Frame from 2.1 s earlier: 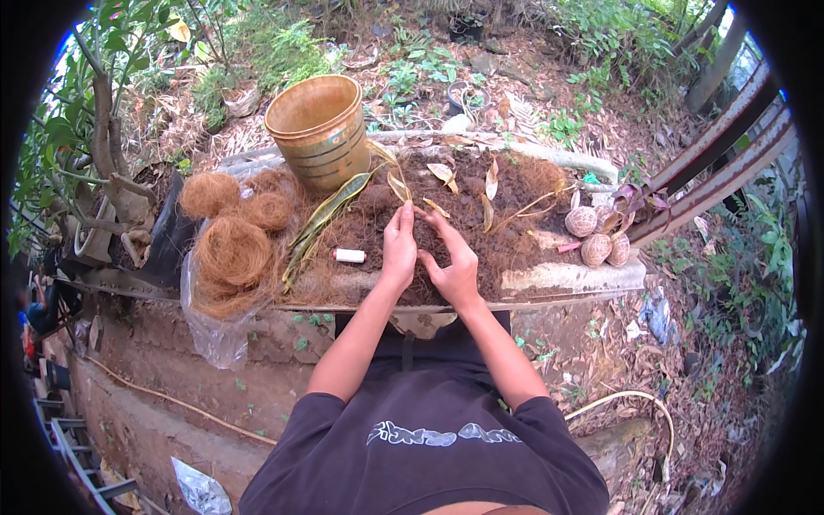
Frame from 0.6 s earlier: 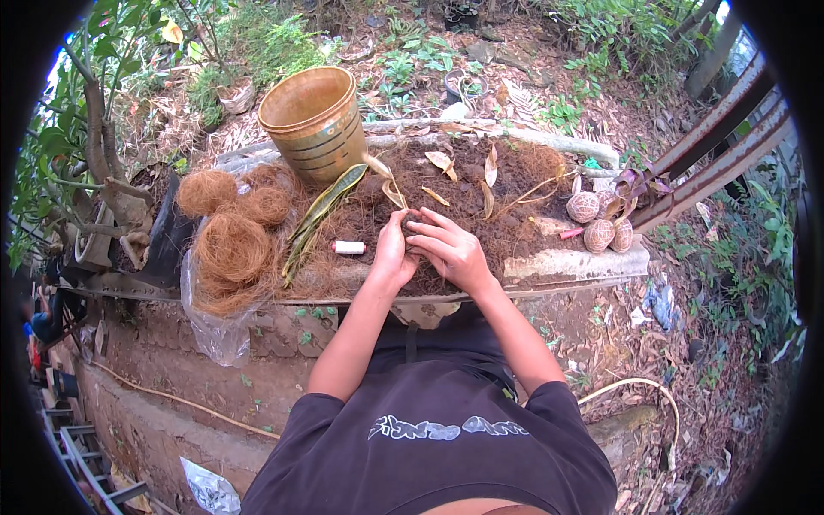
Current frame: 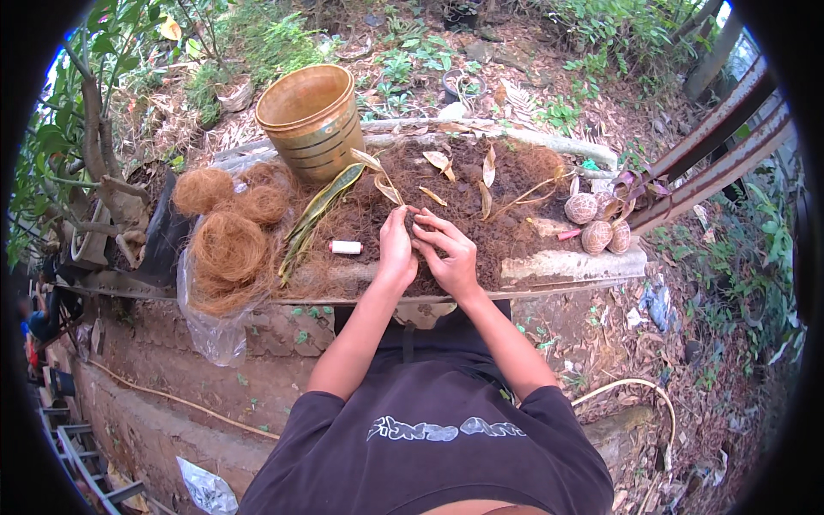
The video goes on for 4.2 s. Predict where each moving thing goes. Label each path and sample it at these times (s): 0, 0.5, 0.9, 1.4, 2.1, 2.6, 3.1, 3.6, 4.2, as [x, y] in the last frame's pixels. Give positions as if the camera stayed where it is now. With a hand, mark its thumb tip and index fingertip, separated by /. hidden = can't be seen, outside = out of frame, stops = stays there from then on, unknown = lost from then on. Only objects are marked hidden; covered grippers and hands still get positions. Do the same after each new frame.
soil ball with leafy plant cutting: [411, 223] [415, 222] [405, 222] [396, 229] [388, 227] [367, 229] [370, 232] stops
left hand: [400, 207]/[412, 209] [410, 205]/[418, 207] [397, 203]/[412, 207] [393, 210]/[398, 213] [384, 203]/[391, 212] [369, 212]/[376, 221] [367, 211]/[378, 221] stops
right hand: [416, 244]/[415, 229] [419, 243]/[415, 234] [413, 246]/[410, 235] [396, 253]/[395, 247] [409, 255]/[395, 233] [410, 227]/[406, 210] [438, 205]/[431, 193] [410, 218]/[417, 200] [418, 229]/[414, 217]

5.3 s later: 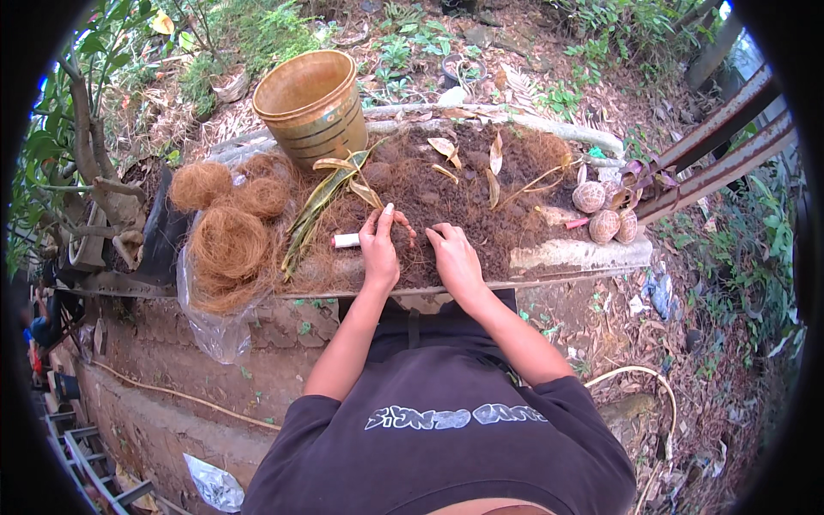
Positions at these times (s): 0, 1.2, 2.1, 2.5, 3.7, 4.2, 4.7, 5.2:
soil ball with leafy plant cutting: [394, 232] [357, 213] [409, 224] [406, 220] [418, 205] [424, 206] [409, 206] [402, 202]
left hand: [386, 207]/[396, 218] [381, 199]/[371, 200] [392, 198]/[415, 207] [395, 193]/[416, 196] [413, 192]/[420, 189] [408, 205]/[394, 172] [381, 190]/[409, 175] [379, 178]/[414, 183]
right hand: [435, 247]/[430, 232] [420, 253]/[409, 234] [443, 211]/[435, 200] [415, 236]/[412, 201] [436, 184]/[416, 173] [429, 193]/[416, 205] [422, 189]/[409, 180] [406, 230]/[397, 198]

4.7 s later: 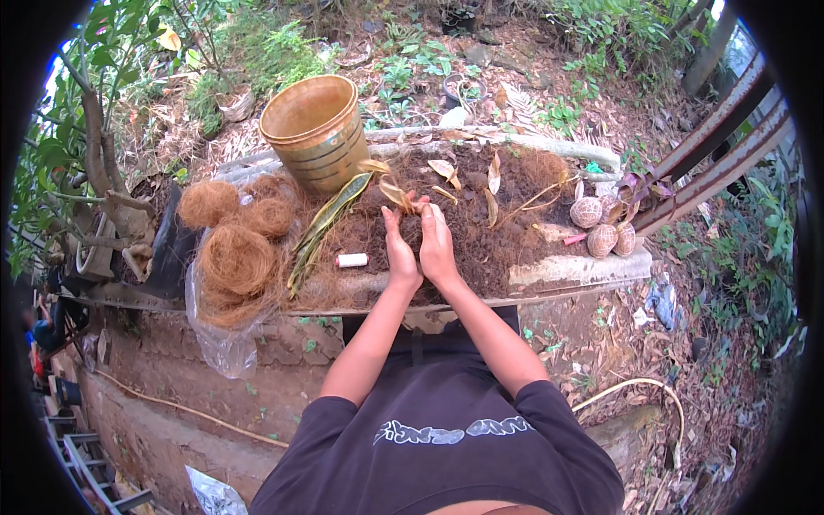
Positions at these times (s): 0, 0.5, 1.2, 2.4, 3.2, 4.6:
left hand: [383, 210]/[410, 195] [381, 199]/[415, 203] [404, 214]/[418, 219] [411, 217]/[421, 224] [398, 208]/[413, 213] [387, 201]/[413, 195]
right hand: [423, 209]/[410, 201] [407, 249]/[398, 219] [415, 260]/[405, 230] [417, 261]/[409, 254] [418, 250]/[417, 241] [423, 238]/[430, 213]

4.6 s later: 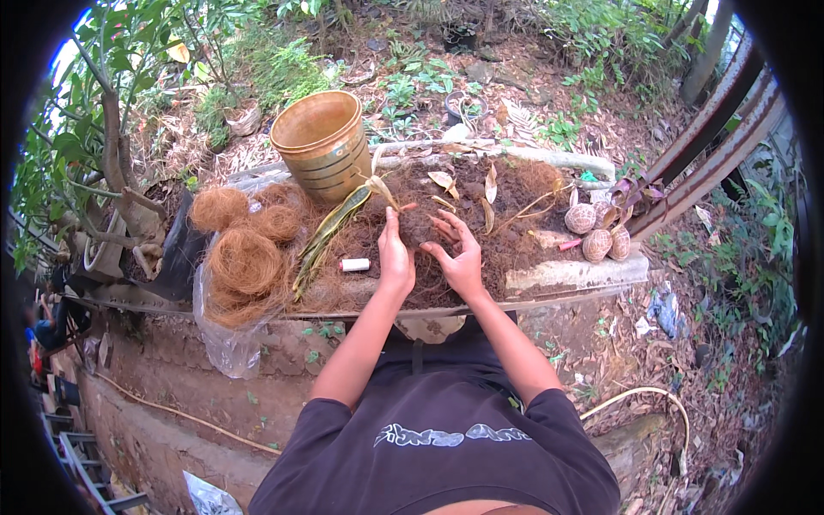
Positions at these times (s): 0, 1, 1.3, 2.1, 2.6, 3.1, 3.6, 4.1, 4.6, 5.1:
soil ball with leafy plant cutting: [409, 225] [405, 238] [417, 245] [410, 246] [407, 245] [410, 242] [406, 230] [408, 231] [413, 232] [416, 228]
left hand: [390, 210]/[414, 205] [407, 222]/[413, 224] [429, 243]/[429, 241] [413, 223]/[418, 233] [414, 226]/[416, 234] [418, 217]/[414, 230] [398, 208]/[412, 217] [397, 213]/[411, 214] [396, 215]/[413, 219] [406, 211]/[421, 216]
right hand: [423, 245]/[430, 222] [420, 249]/[420, 239] [433, 224]/[424, 221] [414, 271]/[409, 246] [420, 271]/[406, 254] [416, 263]/[410, 254] [419, 249]/[414, 233] [417, 249]/[410, 226] [420, 247]/[420, 234] [427, 244]/[425, 231]

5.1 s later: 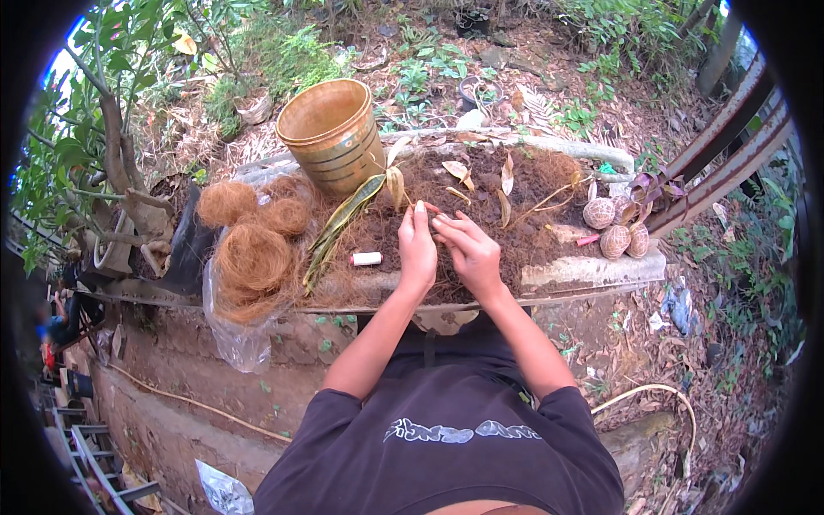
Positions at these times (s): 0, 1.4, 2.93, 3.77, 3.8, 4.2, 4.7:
soil ball with leafy plant cutting: [429, 223] [423, 244] [419, 241] [425, 238] stops
left hand: [418, 205]/[434, 210] [425, 217]/[436, 219] [414, 209]/[428, 222] [425, 208]/[431, 226] [425, 209]/[432, 227] [422, 210]/[437, 219] [414, 211]/[431, 223]
right hand: [439, 240]/[438, 226] [435, 259]/[429, 247] [427, 267]/[427, 241] [434, 260]/[427, 249] [435, 261]/[427, 249] [433, 255]/[434, 234] [433, 256]/[433, 242]

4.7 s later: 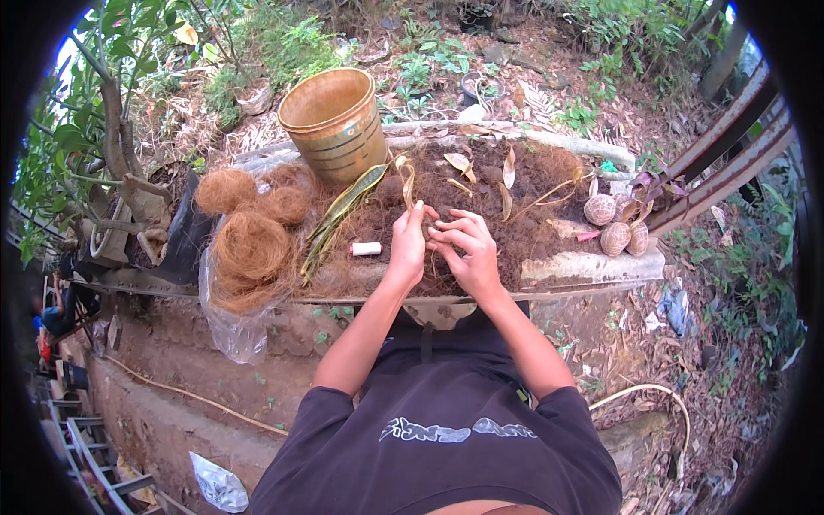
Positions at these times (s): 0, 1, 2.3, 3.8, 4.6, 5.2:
soil ball with leafy plant cutting: [427, 224] [428, 221] [420, 217] [419, 232] [414, 227] [414, 234]
left hand: [415, 202]/[431, 214] [419, 194]/[429, 198] [414, 191]/[412, 192] [426, 215]/[419, 207] [441, 234]/[425, 218] [421, 214]/[407, 208]
right hand: [433, 247]/[434, 233] [435, 238]/[438, 223] [448, 238]/[442, 250] [450, 225]/[438, 230] [458, 230]/[456, 251] [433, 232]/[432, 240]

